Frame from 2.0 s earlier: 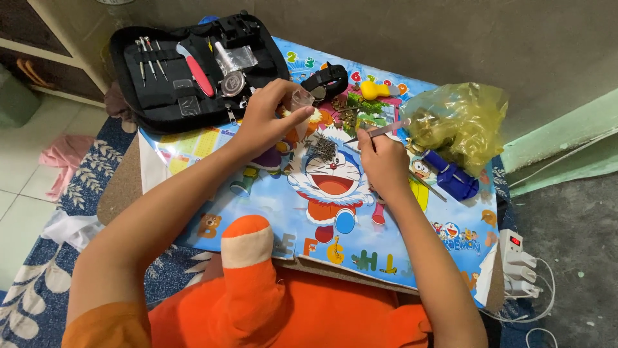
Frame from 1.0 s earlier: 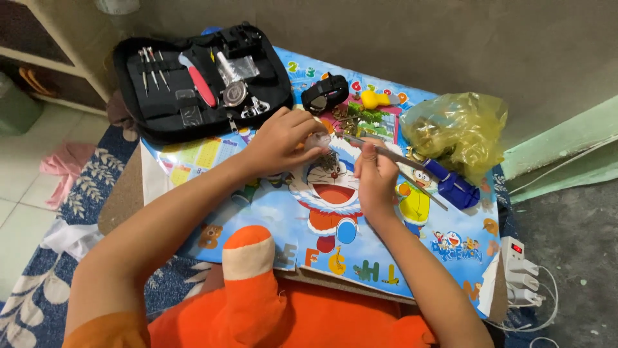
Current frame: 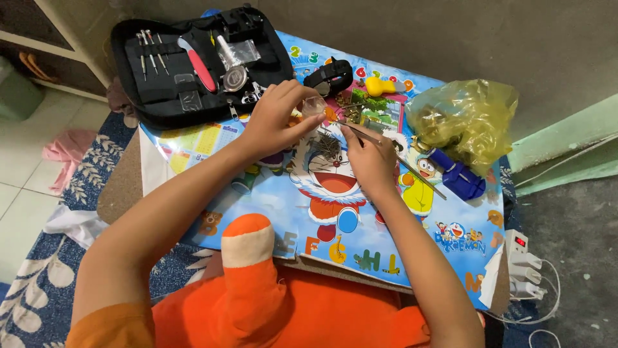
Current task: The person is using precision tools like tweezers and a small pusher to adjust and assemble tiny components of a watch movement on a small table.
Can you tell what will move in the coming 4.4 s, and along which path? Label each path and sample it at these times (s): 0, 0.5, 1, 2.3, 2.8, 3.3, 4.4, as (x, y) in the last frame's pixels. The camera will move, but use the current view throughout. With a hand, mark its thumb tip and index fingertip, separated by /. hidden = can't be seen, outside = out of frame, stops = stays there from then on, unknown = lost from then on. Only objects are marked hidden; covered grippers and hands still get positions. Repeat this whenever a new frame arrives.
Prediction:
flat metal tweezers: (362, 134) (378, 141) (369, 142) (358, 141) (363, 141) (382, 143) (365, 139)
left hand: (324, 116)/(319, 99) (326, 123)/(324, 100) (327, 129)/(326, 105) (326, 140)/(326, 134) (328, 139)/(324, 131) (323, 123)/(325, 108) (316, 115)/(316, 85)
right hand: (347, 125)/(341, 130) (366, 128)/(354, 119) (356, 132)/(345, 122) (331, 137)/(338, 169) (339, 138)/(338, 155) (359, 135)/(355, 153) (347, 137)/(348, 155)

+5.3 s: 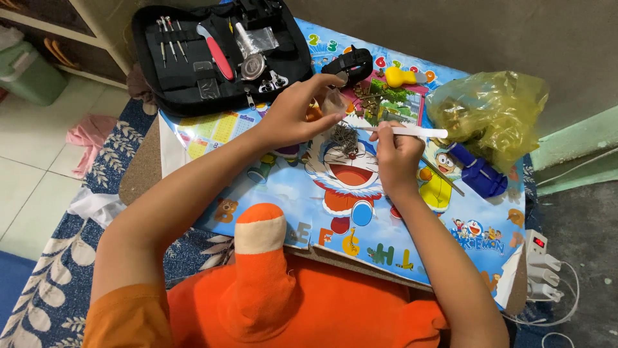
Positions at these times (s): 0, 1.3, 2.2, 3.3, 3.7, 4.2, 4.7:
small clear plastic container: (332, 103) (337, 104) (334, 99) (336, 105) (337, 107) (338, 108) (341, 114)
flat metal tweezers: (401, 130) (412, 132) (383, 134) (396, 127) (406, 126) (409, 127) (411, 129)
right hand: (385, 123)/(371, 140) (389, 118)/(371, 138) (363, 134)/(368, 149) (373, 128)/(370, 145) (385, 123)/(373, 137) (387, 122)/(376, 135) (394, 118)/(379, 133)

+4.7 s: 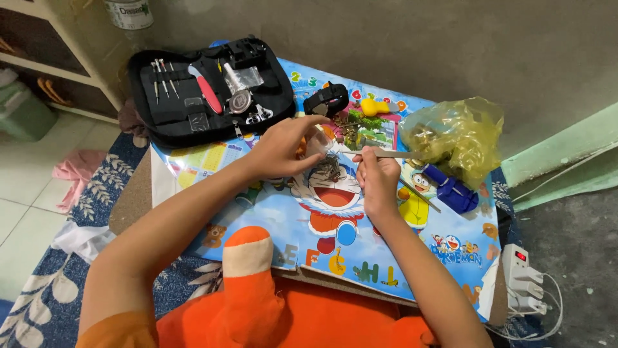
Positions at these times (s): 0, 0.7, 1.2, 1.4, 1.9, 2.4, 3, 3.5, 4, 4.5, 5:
small clear plastic container: (319, 142) (322, 160) (327, 157) (324, 154) (324, 153) (322, 152) (315, 133) stops
flat metal tweezers: (381, 154) (379, 153) (365, 157) (383, 154) (387, 149) (372, 151) stops
left hand: (317, 154)/(325, 120) (323, 168)/(337, 138) (322, 162)/(337, 142) (323, 155)/(336, 139) (323, 157)/(334, 140) (320, 156)/(333, 139) (316, 144)/(323, 116) (313, 138)/(318, 110) (314, 134)/(319, 110) (313, 136)/(320, 112) (315, 139)/(322, 113)
right hand: (367, 145)/(355, 159) (360, 144)/(349, 160) (345, 154)/(339, 169) (362, 151)/(354, 165) (375, 160)/(383, 174) (369, 160)/(375, 178) (341, 159)/(355, 147) (329, 191)/(337, 137) (321, 177)/(325, 141) (316, 174)/(318, 158) (322, 174)/(322, 163)

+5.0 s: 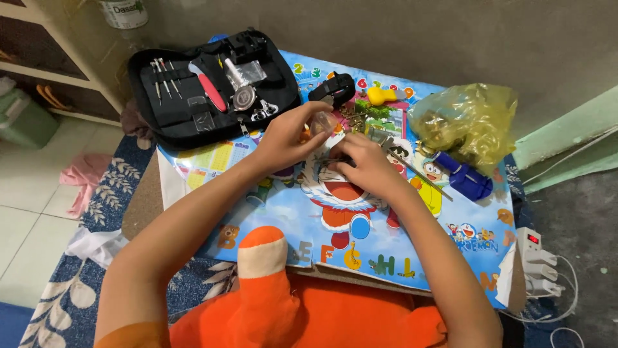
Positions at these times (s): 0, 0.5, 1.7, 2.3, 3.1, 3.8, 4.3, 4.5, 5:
small clear plastic container: (323, 123) (323, 124) (322, 127) (332, 142) (334, 149) (335, 144) (336, 146) stops
bunch of tiny metal watch pins: (337, 159) (331, 164) (334, 161) (351, 140) (348, 124) (349, 128) (347, 131) stops
left hand: (324, 132)/(331, 105) (327, 134)/(332, 107) (326, 136)/(331, 110) (331, 149)/(338, 116) (332, 159)/(342, 114) (338, 156)/(340, 101) stops
right hand: (332, 167)/(332, 155) (330, 164)/(330, 161) (331, 163)/(331, 158) (349, 146)/(348, 144) (346, 128)/(342, 128) (346, 133)/(344, 131) (346, 135)/(343, 132) (347, 135)/(343, 132) (342, 136)/(341, 132)

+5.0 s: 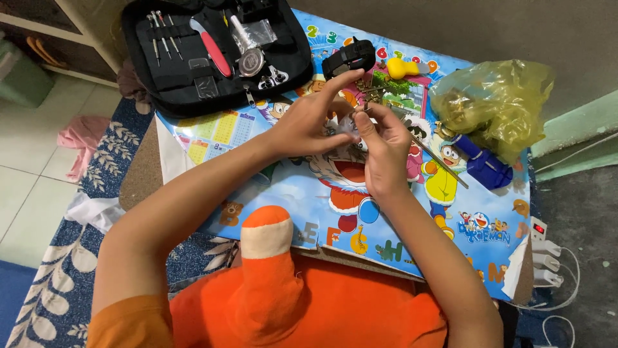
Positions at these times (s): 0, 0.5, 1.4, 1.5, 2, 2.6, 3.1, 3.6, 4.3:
small clear plastic container: (347, 126) (346, 126) (348, 126) (348, 124) (341, 102) (341, 102) (340, 102) (341, 102) (336, 99)
flat metal tweezers: hidden hidden hidden hidden hidden (405, 181) (413, 182) (427, 184) (427, 184)
bunch of tiny metal watch pins: (361, 106) (359, 108) (353, 119) (351, 117) (346, 152) (346, 152) (346, 152) (346, 152) (339, 154)
left hand: (353, 140)/(355, 70) (351, 139)/(354, 71) (350, 138)/(355, 71) (349, 137)/(354, 70) (347, 115)/(331, 50) (347, 115)/(334, 52) (348, 114)/(333, 54) (347, 113)/(334, 53) (342, 108)/(328, 50)
right hand: (358, 112)/(356, 107) (360, 112)/(358, 106) (350, 121)/(351, 118) (362, 117)/(351, 116) (358, 204)/(364, 115) (432, 184)/(424, 180) (387, 204)/(379, 182) (352, 177)/(352, 176) (339, 166)/(348, 158)

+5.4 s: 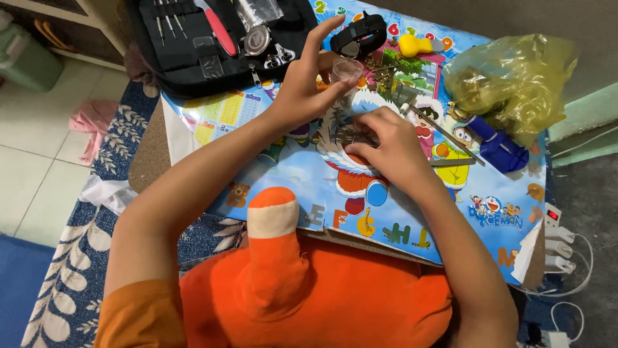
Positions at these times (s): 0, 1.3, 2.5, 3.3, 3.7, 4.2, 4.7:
small clear plastic container: (346, 72) (349, 78) (350, 81) (357, 97) (355, 110) (354, 102) (356, 91)
bunch of tiny metal watch pins: (355, 134) (356, 138) (347, 134) (402, 93) (380, 93) (353, 93) hidden
left hand: (354, 83)/(337, 20) (353, 91)/(349, 31) (356, 99)/(355, 35) (362, 109)/(369, 45) (363, 121)/(379, 59) (362, 111)/(366, 42) (362, 105)/(363, 34)
right hand: (351, 149)/(353, 122) (353, 143)/(360, 136) (357, 143)/(355, 140) (399, 111)/(394, 101) (377, 108)/(371, 107) (358, 93)/(350, 89) (380, 69)/(373, 63)

